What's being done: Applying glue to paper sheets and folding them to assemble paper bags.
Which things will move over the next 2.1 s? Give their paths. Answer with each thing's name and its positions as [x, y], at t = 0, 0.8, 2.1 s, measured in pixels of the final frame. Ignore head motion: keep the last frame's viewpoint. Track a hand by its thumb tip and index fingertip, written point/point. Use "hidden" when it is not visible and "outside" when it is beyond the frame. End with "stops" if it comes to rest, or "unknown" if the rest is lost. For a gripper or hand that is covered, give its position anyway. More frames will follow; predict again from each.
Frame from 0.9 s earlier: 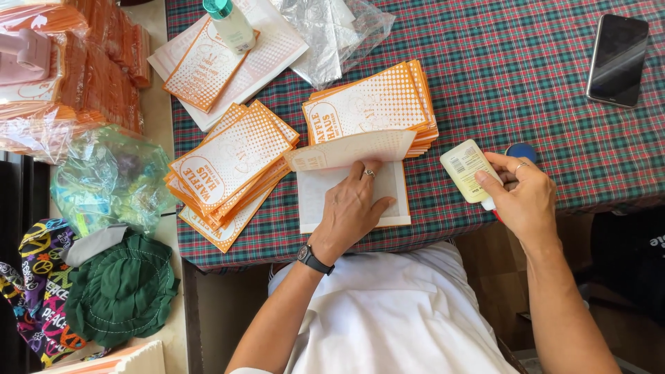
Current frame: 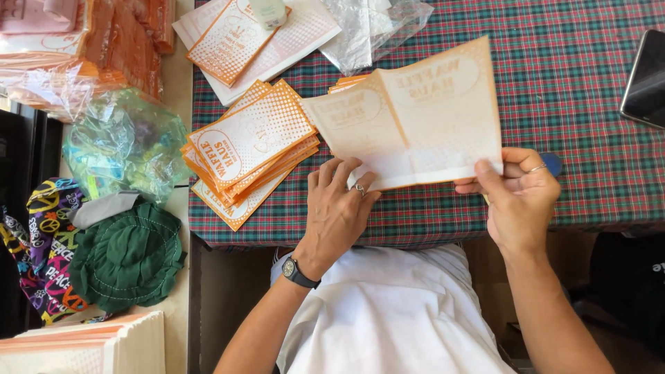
creased white and orange printed paper sheet: [407, 123] [404, 138] [405, 169]
left hand: [377, 191]/[373, 180] [337, 204]/[349, 199] [339, 235]/[341, 239]
right hand: [480, 162]/[491, 155] [385, 203]/[377, 193] [389, 229]/[386, 231]

